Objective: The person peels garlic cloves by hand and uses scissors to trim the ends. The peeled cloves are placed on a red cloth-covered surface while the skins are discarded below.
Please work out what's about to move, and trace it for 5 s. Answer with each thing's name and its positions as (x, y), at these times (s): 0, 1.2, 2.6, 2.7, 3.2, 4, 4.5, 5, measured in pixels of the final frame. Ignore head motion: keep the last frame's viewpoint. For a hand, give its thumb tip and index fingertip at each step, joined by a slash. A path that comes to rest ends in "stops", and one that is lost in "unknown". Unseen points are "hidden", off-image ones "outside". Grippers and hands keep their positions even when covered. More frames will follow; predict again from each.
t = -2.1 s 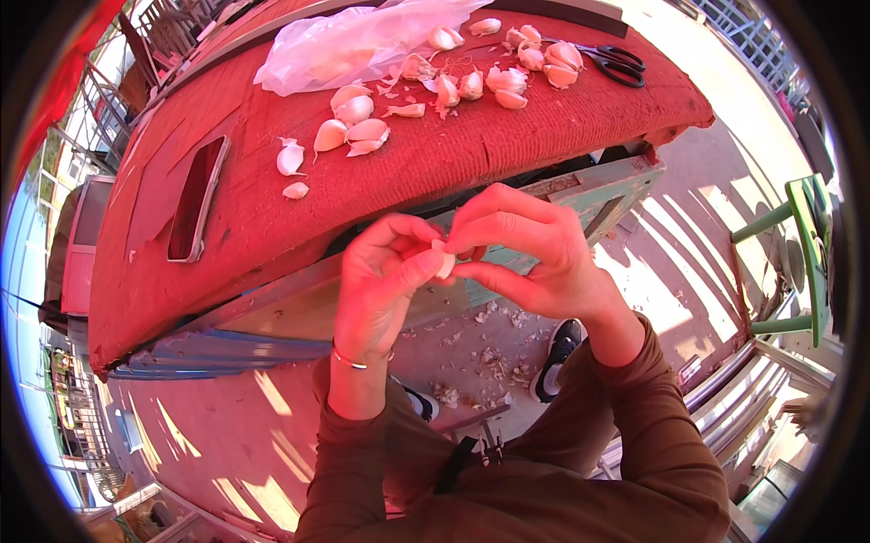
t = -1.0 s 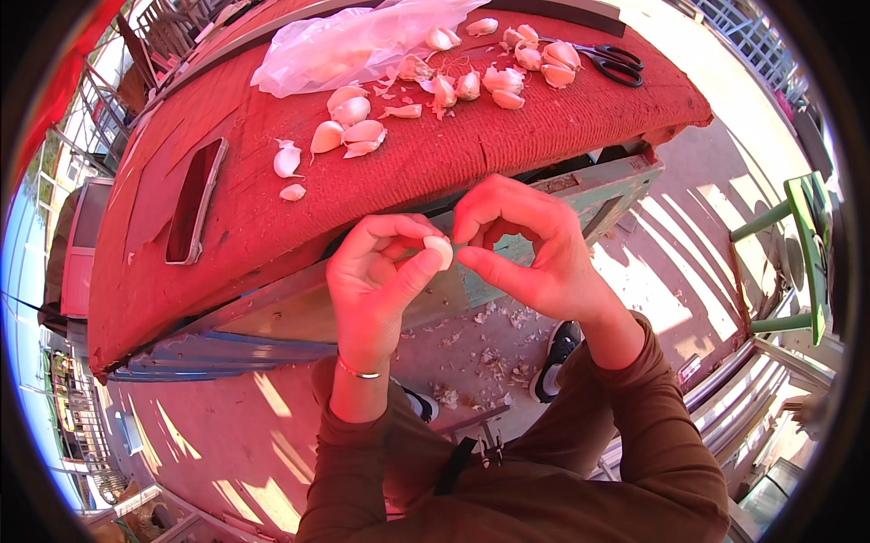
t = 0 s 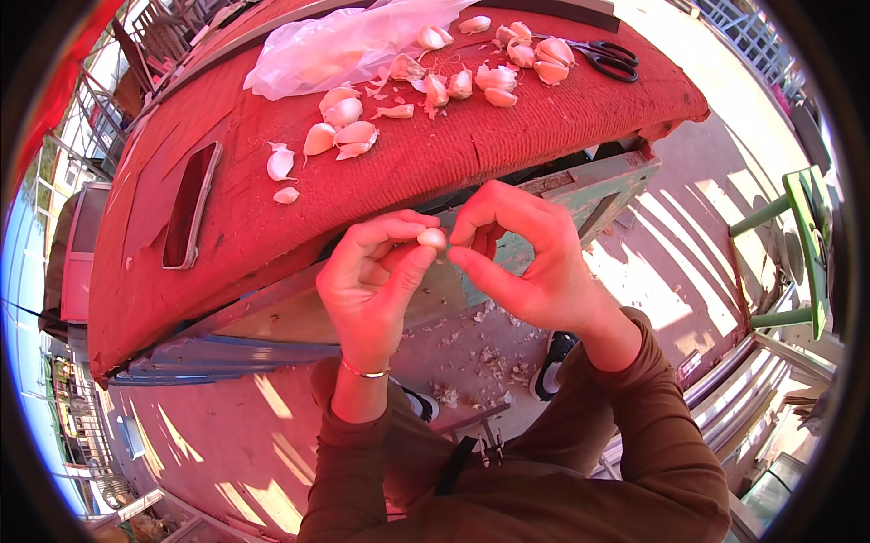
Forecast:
small garlic clove: (432, 239) (434, 248) (446, 252) (450, 253) (453, 259) (438, 243) (451, 251) (440, 255)
left hand: (429, 249)/(415, 228) (423, 247)/(421, 223) (436, 255)/(437, 230) (439, 256)/(442, 232) (445, 257)/(447, 239) (427, 240)/(427, 221) (441, 248)/(437, 230) (428, 256)/(424, 233)
right hand: (460, 255)/(466, 242) (458, 265)/(449, 242) (477, 244)/(467, 230) (475, 246)/(465, 232) (481, 248)/(469, 241) (500, 240)/(497, 233) (482, 249)/(474, 236) (516, 209)/(501, 212)

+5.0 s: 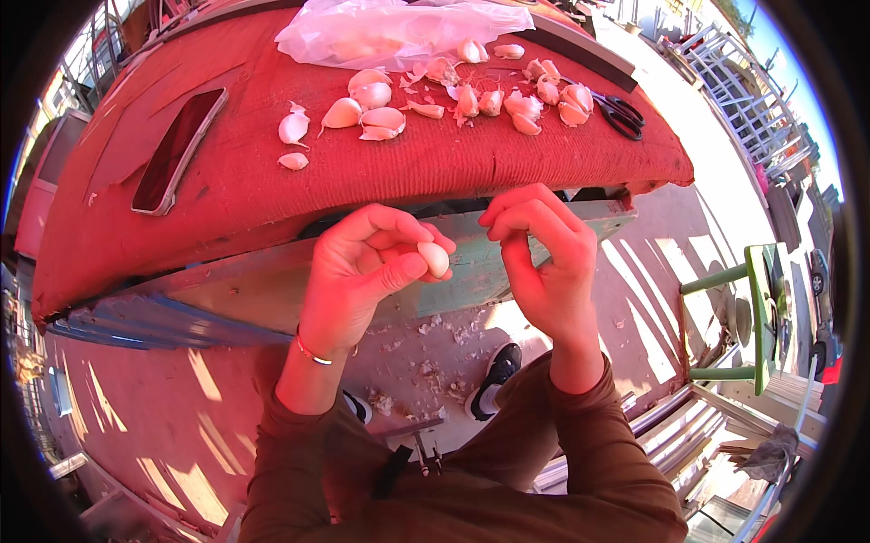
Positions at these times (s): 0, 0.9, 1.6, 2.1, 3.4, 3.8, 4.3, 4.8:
plump garlic clove: (534, 69) (534, 69) (520, 67) (523, 43) (413, 382) (424, 394) (429, 398) (426, 401)
black-handled scissors: (612, 111) (612, 111) (612, 111) (612, 111) (535, 347) (469, 399) (465, 413) (461, 421)
left hand: (420, 256)/(420, 233) outside (506, 62)/(514, 60) (506, 41)/(510, 39) (404, 378)/(425, 363) (417, 390)/(431, 376) (426, 402)/(432, 382) (420, 407)/(427, 387)
right hand: (507, 230)/(495, 229) (590, 208)/(616, 251) (628, 200)/(635, 236) (594, 190)/(601, 203) (534, 364)/(545, 347) (465, 425)/(483, 385) (452, 434)/(479, 397) (447, 442)/(475, 412)

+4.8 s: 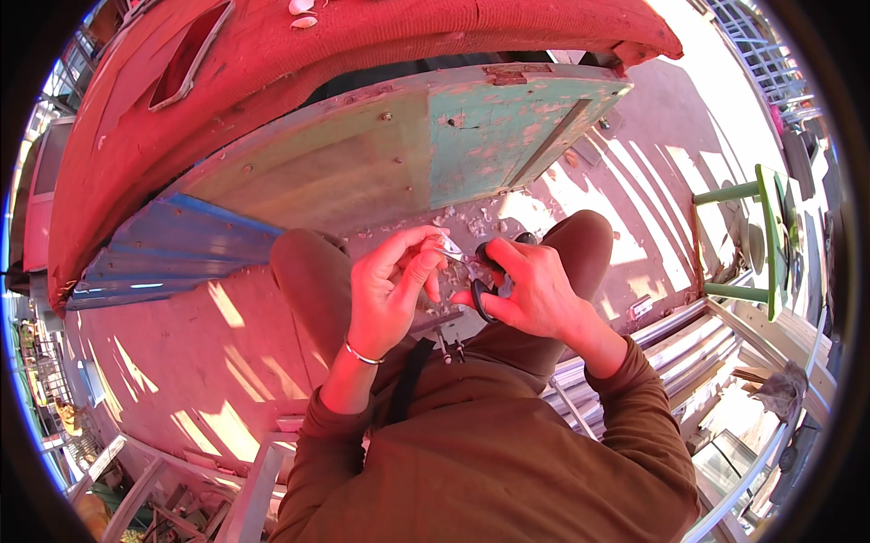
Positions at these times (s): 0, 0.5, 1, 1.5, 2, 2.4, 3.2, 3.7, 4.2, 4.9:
plump garlic clove: (439, 247) (427, 242) (427, 243) (429, 254) (426, 250) (429, 246) (365, 120) (392, 56) (409, 70) (412, 71)
black-handled scissors: (477, 270) (489, 252) (467, 262) (468, 272) (468, 268) (485, 243) (624, 23) outside stops
left hand: (434, 252)/(439, 234) (422, 243)/(436, 230) (423, 242)/(435, 233) (429, 266)/(427, 245) (428, 259)/(427, 243) (423, 245)/(445, 237) (359, 136)/(377, 111) (399, 82)/(402, 64) (416, 104)/(402, 87) (409, 103)/(400, 88)
right hand: (465, 299)/(491, 267) (477, 278)/(512, 262) (463, 290)/(485, 254) (451, 301)/(484, 264) (450, 294)/(484, 273) (481, 273)/(498, 250) (627, 53)/(624, 43) (479, 45)/(476, 22) (431, 95)/(424, 73) (429, 108)/(436, 91)

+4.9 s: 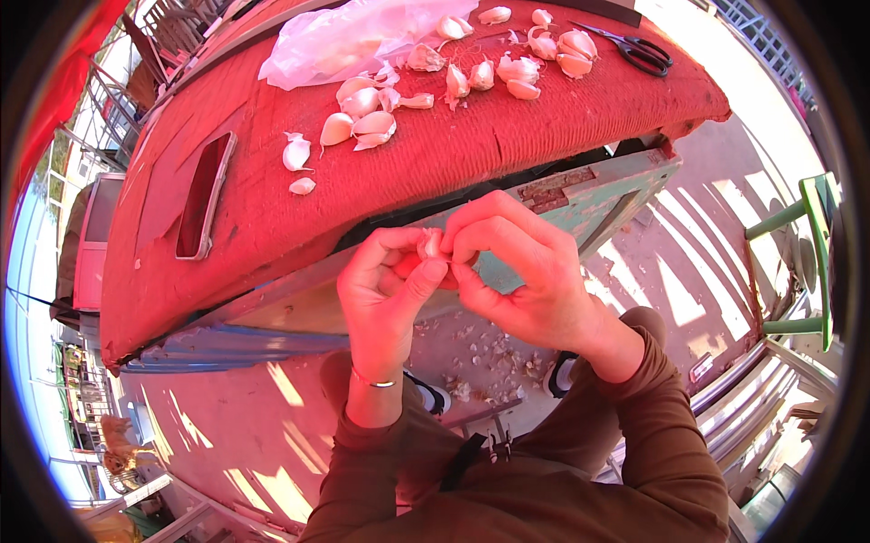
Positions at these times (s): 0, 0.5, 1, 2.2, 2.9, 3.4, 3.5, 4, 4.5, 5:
plump garlic clove: (431, 246) (412, 243) (439, 266) (433, 244) (459, 252) (441, 239) (436, 239) (451, 246) (458, 251) (458, 255)
left hand: (437, 260)/(427, 239) (405, 250)/(413, 222) (424, 258)/(436, 241) (430, 253)/(421, 222) (453, 263)/(449, 231) (445, 251)/(433, 216) (440, 249)/(431, 215) (455, 261)/(443, 225) (462, 265)/(449, 229) (452, 257)/(455, 229)
right hand: (460, 267)/(463, 256) (490, 261)/(493, 246) (467, 267)/(456, 253) (476, 264)/(474, 243) (479, 255)/(485, 247) (467, 253)/(470, 247) (472, 248)/(477, 242) (478, 252)/(471, 235) (488, 249)/(475, 237) (481, 254)/(474, 241)

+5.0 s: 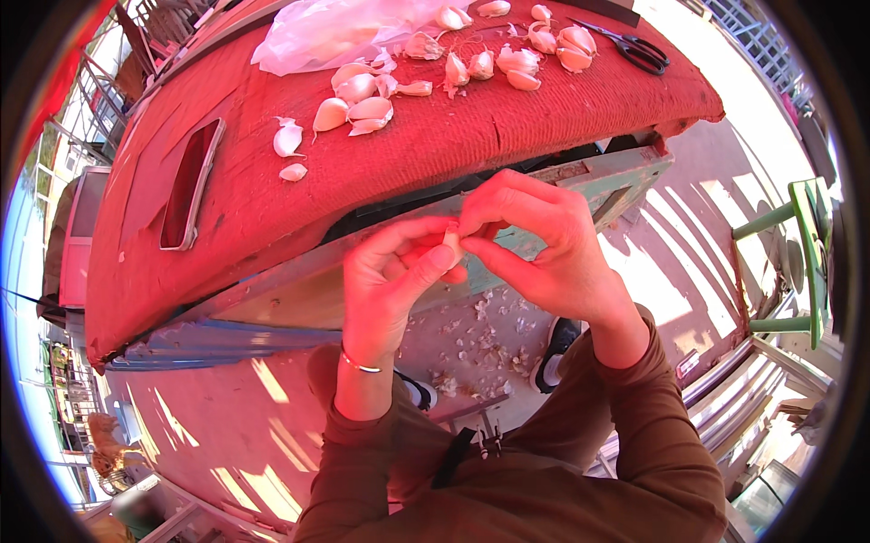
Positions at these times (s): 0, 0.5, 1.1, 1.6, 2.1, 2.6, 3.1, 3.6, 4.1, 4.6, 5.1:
plump garlic clove: (451, 246) (435, 231) (451, 240) (458, 241) (449, 236) (455, 242) (463, 245) (459, 244) (431, 230) (448, 237) (451, 241)
left hand: (445, 248)/(448, 220) (430, 233)/(430, 206) (436, 240)/(450, 218) (448, 244)/(457, 227) (432, 238)/(445, 219) (442, 243)/(453, 224) (452, 249)/(458, 230) (447, 247)/(455, 229) (417, 233)/(428, 214) (442, 248)/(442, 219) (454, 260)/(450, 225)
right hand: (475, 245)/(469, 231) (494, 279)/(490, 271) (478, 250)/(457, 213) (485, 237)/(476, 225) (488, 241)/(476, 222) (484, 244)/(475, 226) (492, 248)/(494, 238) (491, 248)/(491, 232) (491, 280)/(483, 266) (469, 250)/(464, 226) (469, 258)/(453, 231)

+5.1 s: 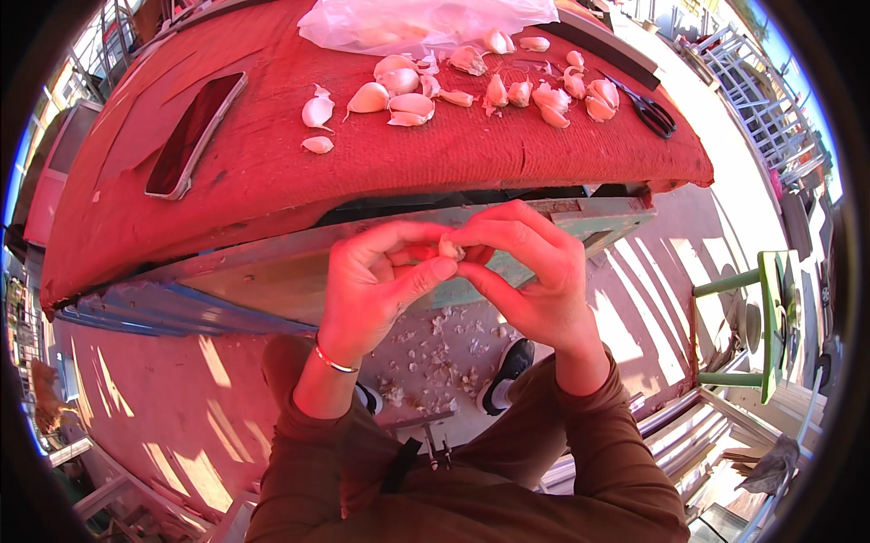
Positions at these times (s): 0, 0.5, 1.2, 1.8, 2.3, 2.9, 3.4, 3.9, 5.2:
plump garlic clove: (450, 248) (429, 229) (447, 244) (446, 244) (442, 244) (444, 242) (432, 237) (437, 243) (448, 242)
left hand: (449, 267)/(450, 233) (427, 237)/(432, 214) (438, 246)/(446, 224) (440, 249)/(442, 229) (439, 246)/(437, 229) (446, 251)/(441, 224) (438, 245)/(426, 218) (445, 250)/(429, 225) (435, 240)/(444, 227)
right hand: (463, 268)/(457, 238) (472, 272)/(472, 260) (467, 265)/(464, 241) (468, 264)/(471, 252) (474, 266)/(477, 249) (465, 255)/(470, 241) (468, 261)/(464, 245) (464, 258)/(472, 251) (463, 258)/(458, 228)

